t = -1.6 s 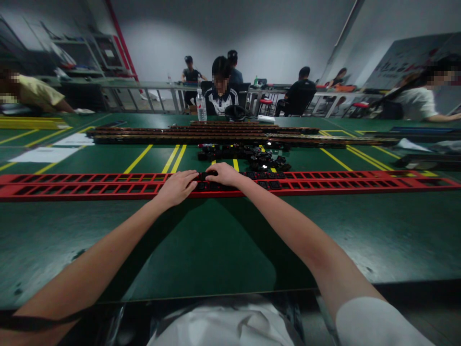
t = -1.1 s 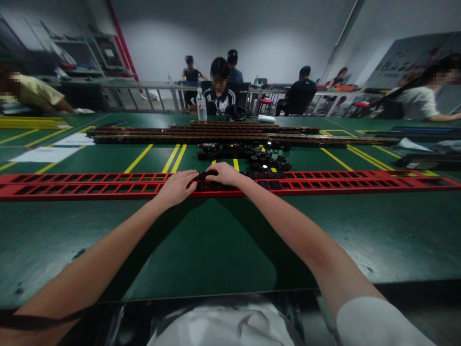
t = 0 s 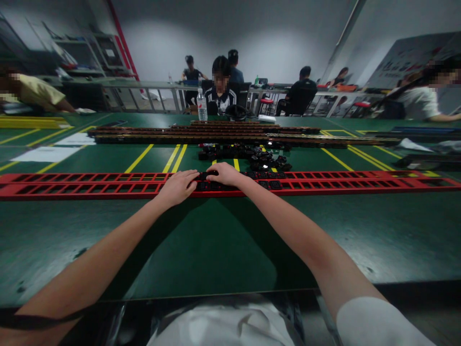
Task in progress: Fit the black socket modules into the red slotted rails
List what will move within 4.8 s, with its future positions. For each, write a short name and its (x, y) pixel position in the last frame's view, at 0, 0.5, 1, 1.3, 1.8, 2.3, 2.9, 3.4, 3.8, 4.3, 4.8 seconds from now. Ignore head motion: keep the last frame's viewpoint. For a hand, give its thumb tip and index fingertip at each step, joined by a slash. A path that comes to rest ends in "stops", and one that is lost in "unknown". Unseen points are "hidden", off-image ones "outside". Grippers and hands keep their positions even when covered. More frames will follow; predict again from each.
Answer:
left hand: (196, 182)/(200, 174) (197, 181)/(200, 174) (198, 184)/(204, 176) (199, 184)/(204, 177) (201, 184)/(205, 178) (203, 184)/(207, 177) stops
right hand: (207, 178)/(205, 174) (207, 179)/(205, 175) (206, 178)/(206, 174) (207, 178)/(206, 174) (207, 178)/(206, 175) (240, 164)/(240, 165) (281, 177)/(284, 175) (279, 178)/(282, 175) (279, 183)/(274, 175) stops

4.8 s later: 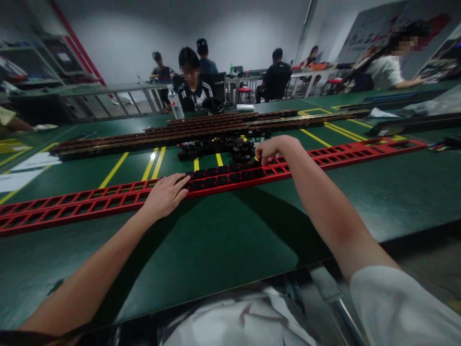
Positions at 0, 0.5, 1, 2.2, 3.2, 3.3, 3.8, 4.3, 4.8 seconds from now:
black socket module: (256, 157) (256, 157) (251, 161) (248, 163) stops
right hand: (260, 170)/(258, 162) (262, 168)/(260, 164) (252, 166)/(252, 163) (251, 165)/(250, 165) (247, 167)/(250, 162) (247, 166)/(249, 161) (247, 166)/(251, 163) (245, 166)/(251, 167) (253, 167)/(251, 168)

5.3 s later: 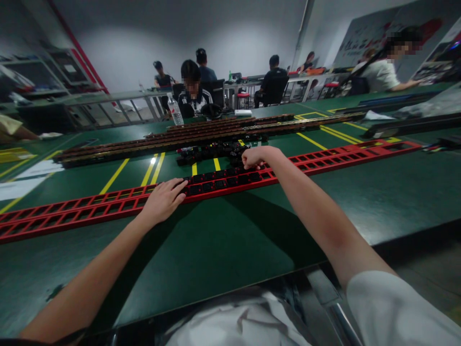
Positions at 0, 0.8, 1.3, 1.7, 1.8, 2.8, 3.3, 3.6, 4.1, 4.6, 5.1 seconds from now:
black socket module: hidden (255, 149) (265, 158) (265, 159) (265, 160) (267, 162) stops
right hand: (248, 168)/(247, 169) (255, 154)/(251, 152) (261, 161)/(263, 160) (263, 162)/(263, 161) (262, 163)/(263, 162) (265, 167)/(266, 163) (268, 166)/(269, 164) (270, 164)/(270, 163) (270, 165)/(271, 163) (261, 167)/(273, 165) (266, 164)/(270, 167)

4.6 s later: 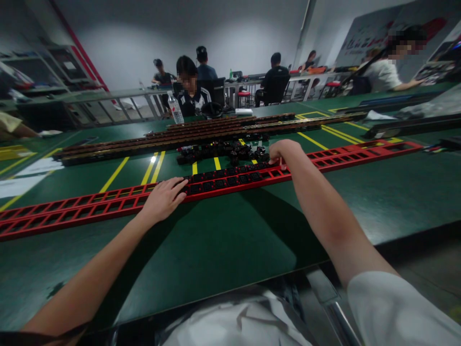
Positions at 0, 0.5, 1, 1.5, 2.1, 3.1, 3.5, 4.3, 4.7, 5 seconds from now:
black socket module: hidden hidden hidden hidden (250, 150) (255, 156) (256, 162) (256, 173) stops
left hand: (185, 192)/(188, 181) (186, 193)/(188, 180) (185, 195)/(185, 179) (187, 199)/(187, 180) (190, 199)/(184, 188) stops
right hand: (262, 166)/(273, 165) (267, 163)/(270, 167) (261, 164)/(266, 161) (256, 165)/(264, 161) (251, 159)/(248, 154) (258, 163)/(249, 158) (257, 166)/(252, 161) (256, 180)/(253, 175) stops

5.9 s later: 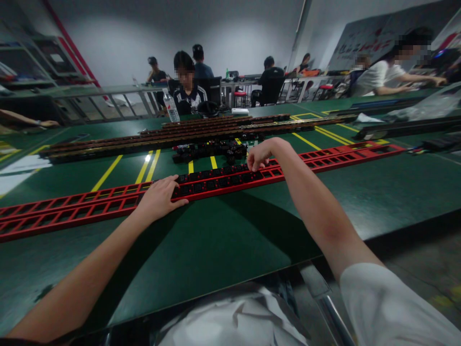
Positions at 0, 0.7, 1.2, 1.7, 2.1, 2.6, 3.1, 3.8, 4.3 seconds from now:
right hand: (250, 176)/(253, 172) (244, 172)/(254, 170) (241, 169)/(253, 172) (236, 169)/(249, 172) (259, 146)/(261, 148) (262, 161)/(261, 157) (265, 155)/(256, 152) (262, 155)/(257, 152) (264, 160)/(258, 156)

